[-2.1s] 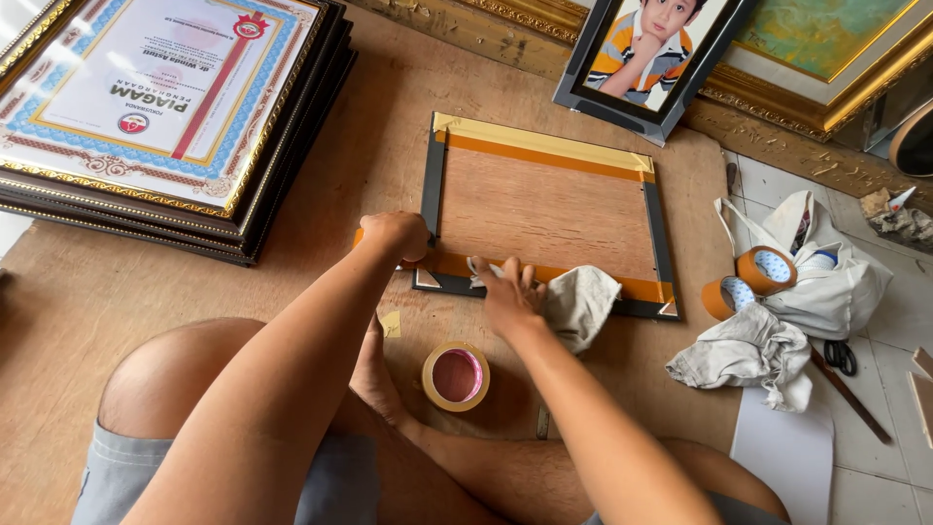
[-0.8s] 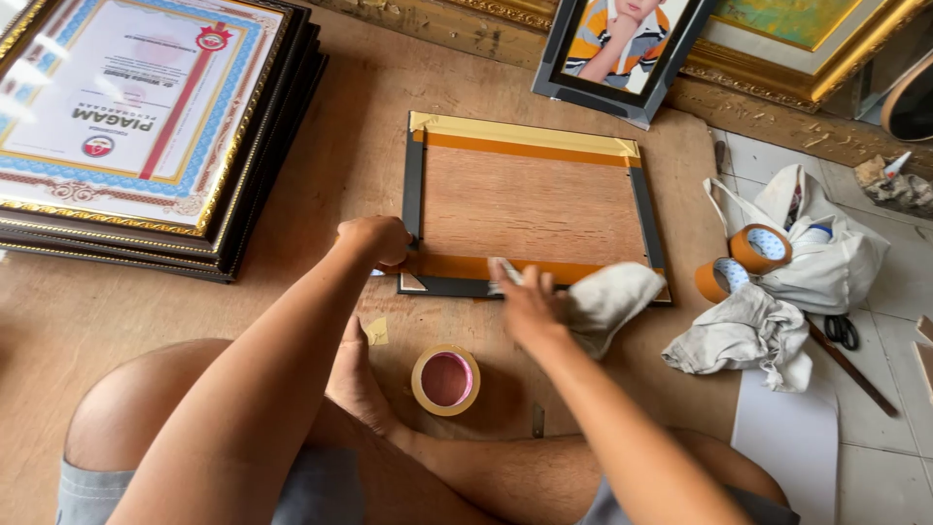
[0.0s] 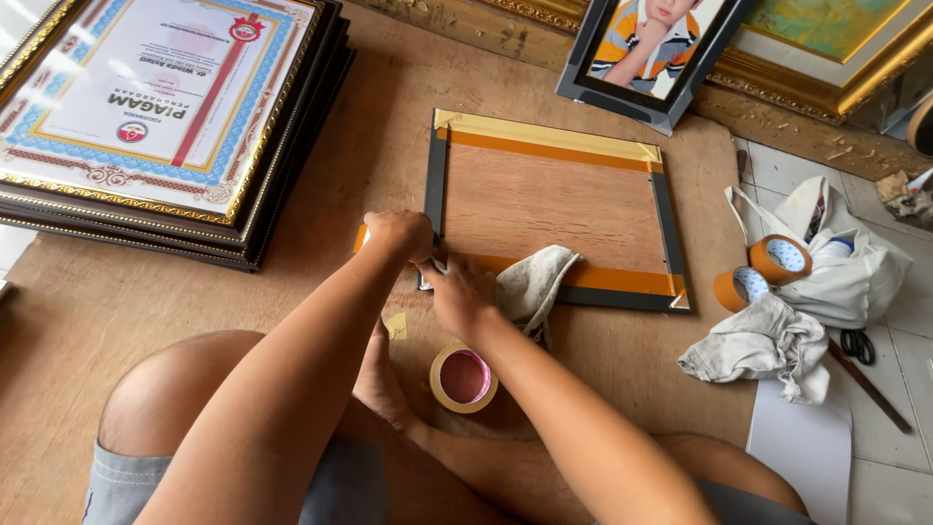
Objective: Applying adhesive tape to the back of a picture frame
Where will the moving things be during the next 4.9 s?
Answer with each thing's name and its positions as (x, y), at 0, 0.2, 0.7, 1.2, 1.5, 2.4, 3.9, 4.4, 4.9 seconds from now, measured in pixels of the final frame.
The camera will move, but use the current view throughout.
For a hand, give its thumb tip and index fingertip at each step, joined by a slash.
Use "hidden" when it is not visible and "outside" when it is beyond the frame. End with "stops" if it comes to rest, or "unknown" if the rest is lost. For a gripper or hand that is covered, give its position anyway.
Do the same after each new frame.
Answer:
small off-white rag: (531, 287) (557, 292) (676, 326) (669, 329) (684, 322) stops
nearly used-up brown tape roll: (363, 239) (366, 238) (409, 259) (408, 262) (396, 252) (376, 241) (367, 242) (366, 240) (382, 238)
small metal cutter blade: (554, 420) (554, 420) (554, 420) (554, 420) (554, 420) (551, 348) hidden hidden (470, 272)
left hand: (412, 261)/(410, 239) (418, 256)/(414, 238) (430, 250)/(429, 243) (419, 253)/(430, 245) (434, 247)/(427, 242) (438, 249)/(425, 242) (413, 247)/(417, 240) (416, 248)/(414, 237) (430, 240)/(430, 220)
right hand: (434, 279)/(412, 261) (498, 305)/(485, 269) (676, 327)/(682, 286) (661, 314)/(705, 269) (546, 367)/(550, 366) (556, 363)/(559, 355) (422, 253)/(426, 257) (426, 268)/(432, 270) (474, 272)/(477, 279)

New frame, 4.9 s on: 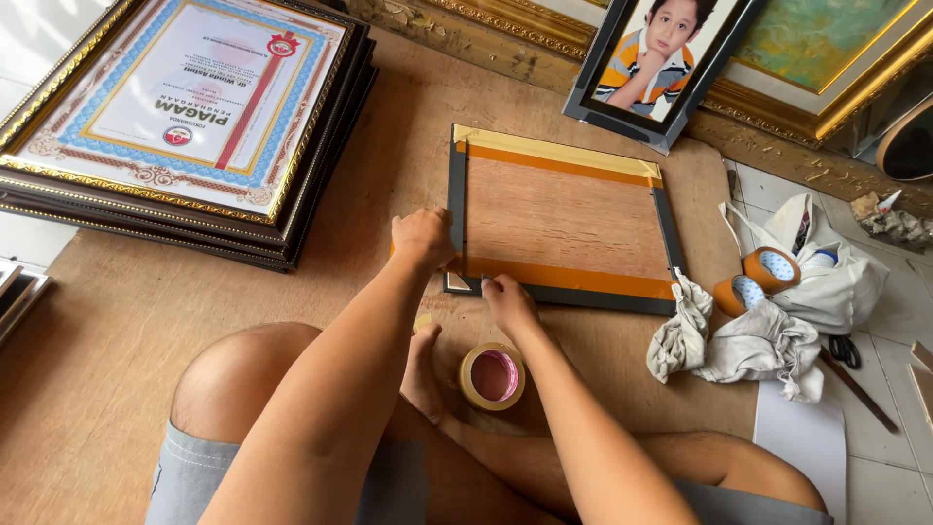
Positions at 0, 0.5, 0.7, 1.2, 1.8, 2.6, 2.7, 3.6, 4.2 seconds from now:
small off-white rag: (679, 331) (679, 331) (679, 331) (676, 331) (696, 347) (595, 395) stops
nearly used-up brown tape roll: (398, 248) (511, 256) (548, 284) (577, 326) (578, 344) stops
yellow tape roll with pink core: (493, 376) (493, 376) (493, 376) (493, 376) (486, 353) (536, 281) (543, 284) (569, 278) (567, 270)
small metal cutter blade: (485, 280) (557, 342) (609, 371) stops
left hand: (444, 250)/(443, 232) (508, 261)/(518, 244) (545, 294)/(546, 282) (562, 354)/(565, 340) (498, 332)/(507, 326) (509, 275)/(518, 274) (517, 279)/(523, 277) (566, 305)/(557, 277) (563, 306)/(560, 277)
right hand: (484, 282)/(486, 289) (544, 347)/(548, 348) (590, 339)/(586, 332) (626, 351)/(623, 346) (564, 318)/(557, 315) (581, 313)/(594, 292) (572, 323)/(590, 251) (583, 315)/(585, 284) (588, 279)/(590, 261)

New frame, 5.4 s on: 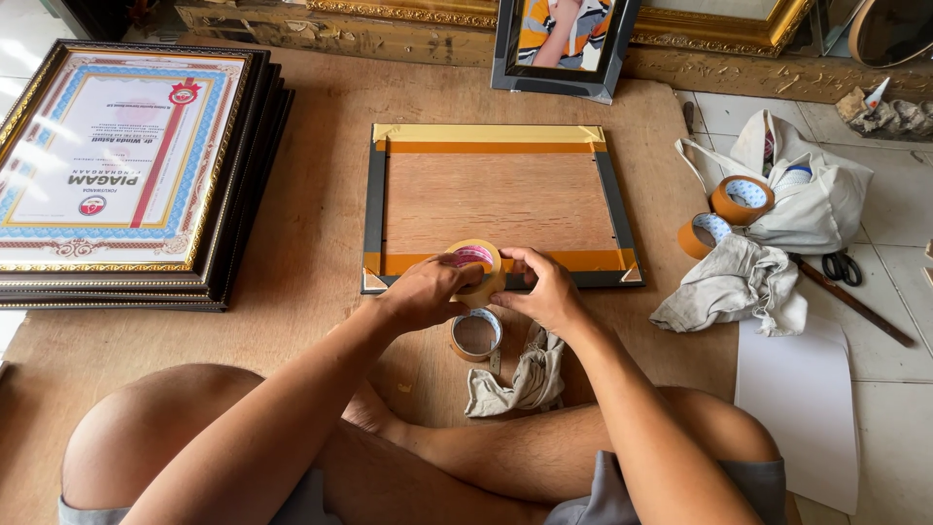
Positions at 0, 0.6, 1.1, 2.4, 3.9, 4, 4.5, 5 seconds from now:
yellow tape roll with pink core: (474, 271) (472, 270) (472, 266) (469, 268) (414, 252) (419, 256) (421, 262) (425, 269)
left hand: (464, 314)/(464, 293) (468, 313)/(470, 286) (465, 309)/(464, 286) (463, 311)/(459, 287) (442, 277)/(438, 234) (443, 271)/(439, 235) (455, 269)/(459, 262) (451, 285)/(455, 276)
right hand: (487, 300)/(501, 253) (486, 296)/(500, 248) (489, 294)/(505, 255) (486, 297)/(499, 256) (635, 254)/(637, 248) (632, 258)/(633, 255) (634, 270)/(633, 270) (637, 271)/(636, 270)

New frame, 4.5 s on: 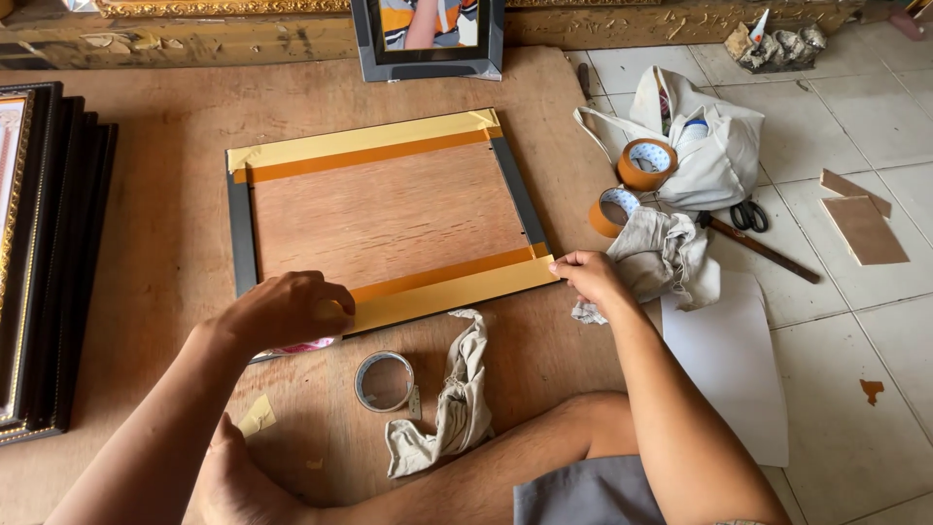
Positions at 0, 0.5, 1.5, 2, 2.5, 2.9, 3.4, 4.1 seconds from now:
yellow tape roll with pink core: (299, 327) (316, 324) (319, 322) (321, 321) (321, 320) (319, 320) (314, 321) (304, 323)

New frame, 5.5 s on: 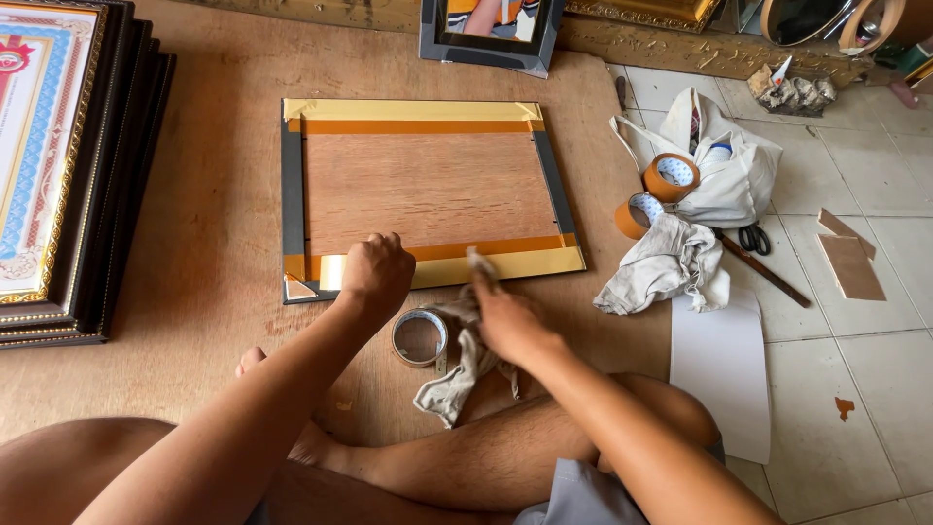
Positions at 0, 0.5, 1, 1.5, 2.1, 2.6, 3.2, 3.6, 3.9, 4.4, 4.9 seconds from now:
small off-white rag: (465, 357) (501, 333) (511, 326) (512, 324) (518, 321) (523, 326) (515, 330) (517, 329) (518, 328) (519, 327) (498, 342)
right hand: (472, 282)/(477, 251) (531, 322)/(540, 267) (537, 302)/(569, 259) (542, 299)/(575, 249) (558, 293)/(564, 242) (546, 281)/(533, 239) (541, 288)/(524, 241) (549, 277)/(541, 229) (548, 267)/(549, 226) (541, 285)/(554, 234) (516, 301)/(504, 247)

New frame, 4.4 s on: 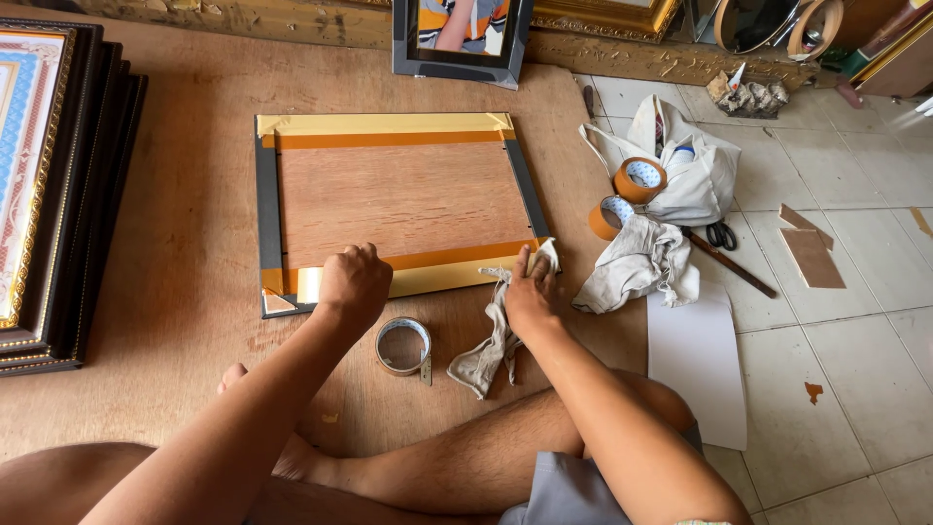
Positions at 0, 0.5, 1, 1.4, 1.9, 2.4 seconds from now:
small off-white rag: (497, 332) (477, 348) (501, 334) (509, 329) stops
yellow tape roll with pink core: (328, 283) (328, 281) (334, 290) (231, 309) (203, 317) (212, 312)
left hand: (365, 284)/(363, 279) (366, 283)/(365, 277) (388, 294)/(355, 259) (303, 301)/(260, 275) (246, 318)/(238, 277) (236, 307)/(264, 277)
right hand: (517, 289)/(527, 239) (493, 307)/(479, 254) (528, 281)/(528, 246) stops

